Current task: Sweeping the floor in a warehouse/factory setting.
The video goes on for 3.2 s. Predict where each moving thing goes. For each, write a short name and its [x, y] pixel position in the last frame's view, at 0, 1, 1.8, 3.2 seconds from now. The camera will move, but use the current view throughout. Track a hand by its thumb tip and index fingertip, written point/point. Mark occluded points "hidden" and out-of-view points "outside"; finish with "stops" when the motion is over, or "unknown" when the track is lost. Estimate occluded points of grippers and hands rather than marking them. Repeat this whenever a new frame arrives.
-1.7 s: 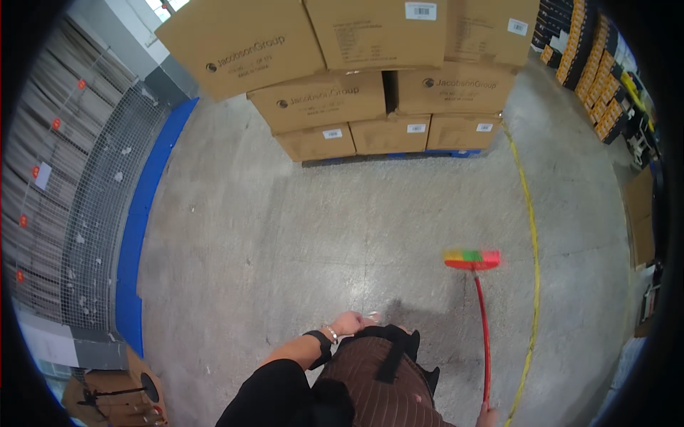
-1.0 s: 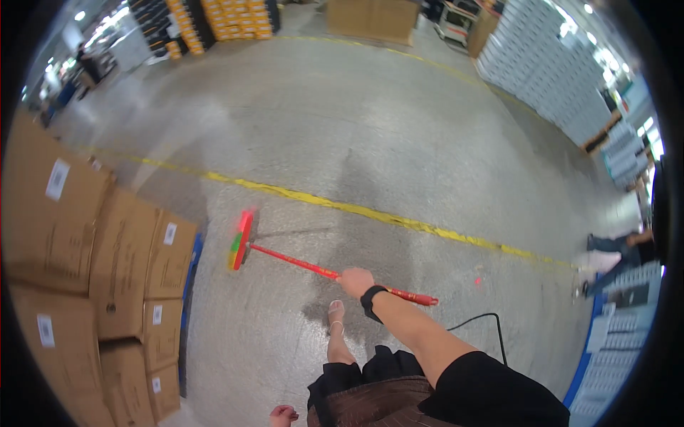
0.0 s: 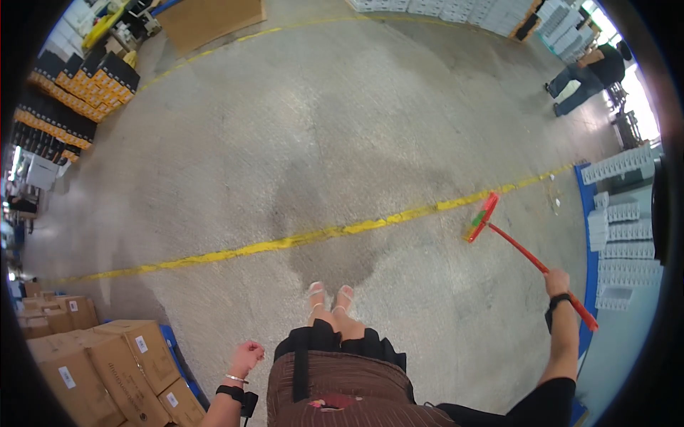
red broom with multicolored bristles: [526, 253] [447, 260] [443, 160] [457, 89]
left hand: [260, 350]/[260, 350] [280, 323]/[280, 324] [303, 294]/[304, 297] [246, 135]/[247, 141]
right hand: [544, 276]/[549, 280] [494, 286]/[498, 290] [504, 210]/[510, 219] [483, 121]/[489, 133]

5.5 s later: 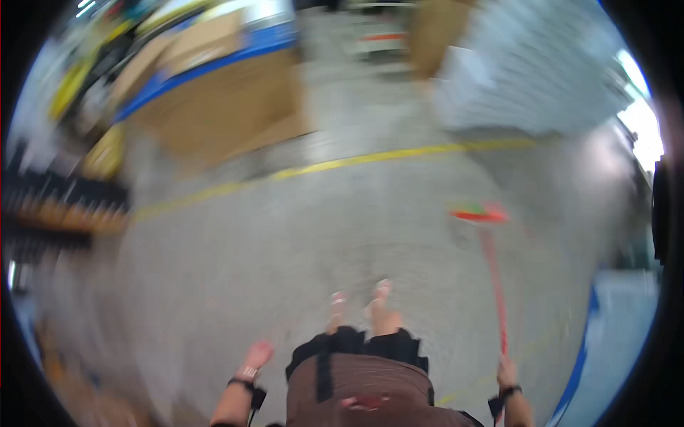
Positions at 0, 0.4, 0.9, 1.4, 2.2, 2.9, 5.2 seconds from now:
red broom with multicolored bristles: [497, 283] [451, 313] [530, 298] [582, 298] [587, 309] [587, 338] [597, 329]
left hand: [271, 345]/[271, 349] [318, 296]/[316, 303] [403, 317]/[398, 321] [537, 228]/[534, 232] [583, 219]/[581, 216] [604, 310]/[602, 314] [624, 312]/[624, 311]
right hand: [499, 357]/[496, 354] [473, 339]/[475, 344] [538, 329]/[537, 332] [580, 319]/[578, 324] [583, 320]/[576, 324] [581, 328]/[583, 325] [592, 316]/[592, 314]

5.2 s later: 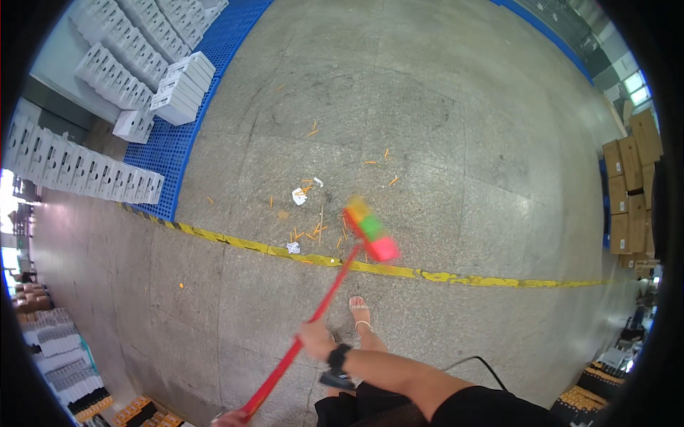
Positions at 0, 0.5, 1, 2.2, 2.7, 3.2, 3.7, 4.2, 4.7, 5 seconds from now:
red broom with multicolored bristles: [324, 304] [239, 345] [175, 369] [215, 227] [197, 162] [316, 158] [128, 256] [237, 73] [222, 118] [156, 151]
left hand: outside outside [136, 424]/outside [119, 322]/[118, 330] [95, 298]/[95, 319] [280, 191]/[272, 189] [104, 356]/[95, 369] [202, 134]/[186, 139] [162, 167]/[149, 168] [86, 198]/[69, 205]
right hand: [308, 321]/[307, 325] [252, 353]/[251, 354] [202, 347]/[203, 348] [232, 262]/[232, 263] [229, 201]/[227, 208] [334, 165]/[339, 166] [157, 296]/[160, 302] [257, 105]/[258, 109] [227, 160]/[234, 162] [160, 206]/[165, 212]

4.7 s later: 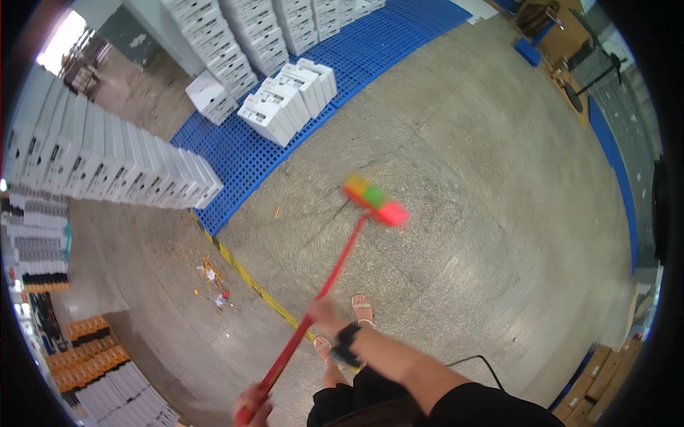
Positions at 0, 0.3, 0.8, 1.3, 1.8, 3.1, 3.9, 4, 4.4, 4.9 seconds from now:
red broom with multicolored bristles: [326, 288] [240, 314] [267, 289] [155, 345] [135, 365] [71, 277] [83, 261] [74, 247] [58, 241] [94, 286]
left hand: [271, 405]/[260, 410] outside [257, 380]/[242, 384] [148, 425]/outside [111, 395]/[107, 395] [46, 283]/[45, 287] [57, 260]/[55, 262] [50, 252]/[48, 254] [28, 257]/[28, 259] [66, 279]/[65, 278]
right hand: [307, 306]/[311, 310] [230, 350]/[234, 357] [282, 269]/[284, 273] [173, 357]/[178, 361] [164, 349]/[167, 351] [94, 274]/[95, 275] [108, 266]/[109, 265] [94, 248]/[95, 250] [65, 243]/[67, 248] [117, 292]/[117, 295]

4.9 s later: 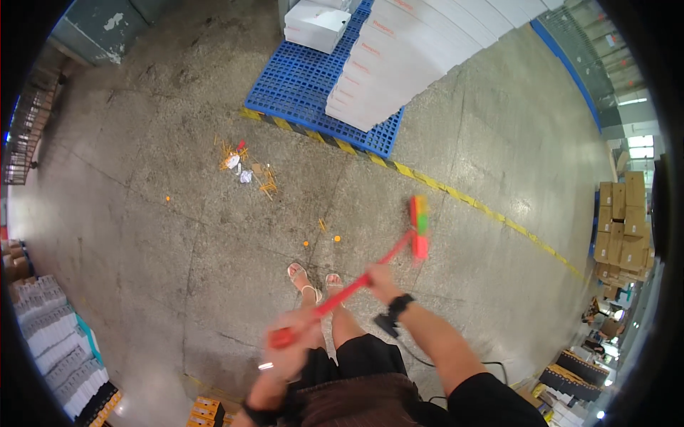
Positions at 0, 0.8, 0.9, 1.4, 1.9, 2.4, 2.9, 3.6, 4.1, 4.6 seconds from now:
red broom with multicolored bristles: [361, 282] [414, 318] [412, 322] [223, 300] [175, 232] [99, 119] [106, 61] [67, 113] [72, 128] [27, 145]
left hand: [304, 332]/[299, 335] [380, 364]/[366, 369] [389, 357]/[375, 360] [191, 409]/[165, 422] [85, 218]/[78, 233] [41, 106]/[32, 120] [66, 55]/[53, 66] unknown
right hand: [363, 275]/[368, 278] [412, 300]/[415, 302] [406, 310]/[409, 312] [238, 263]/[244, 266] [225, 232]/[224, 234] [145, 130]/[147, 131] [137, 74]/[136, 76] [108, 129]/[104, 134] [113, 137]/[113, 137] [58, 143]/[56, 147]

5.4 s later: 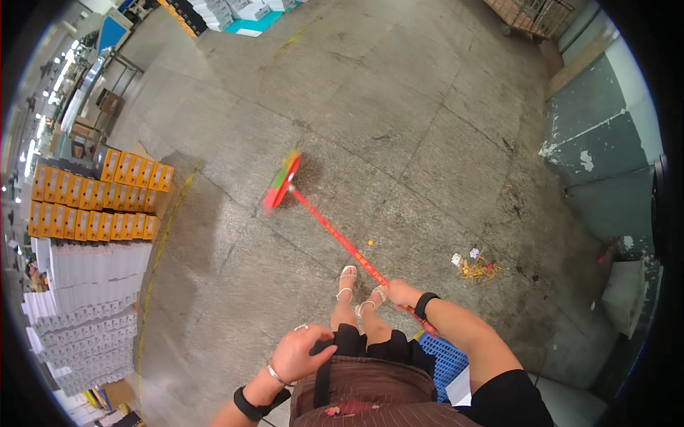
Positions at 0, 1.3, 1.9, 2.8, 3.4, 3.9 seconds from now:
red broom with multicolored bristles: [342, 241] [422, 209] [219, 97] [311, 27] [260, 13] [359, 109]
left hand: [337, 352]/[332, 339] [255, 243]/[255, 238] [206, 216]/[205, 221] [187, 110]/[189, 113] [161, 128]/[161, 130] [187, 81]/[187, 84]
right hand: [384, 295]/[389, 297] [478, 318]/[481, 310] [254, 99]/[266, 102] [304, 27]/[317, 33] [271, 19]/[279, 25] [351, 141]/[368, 155]

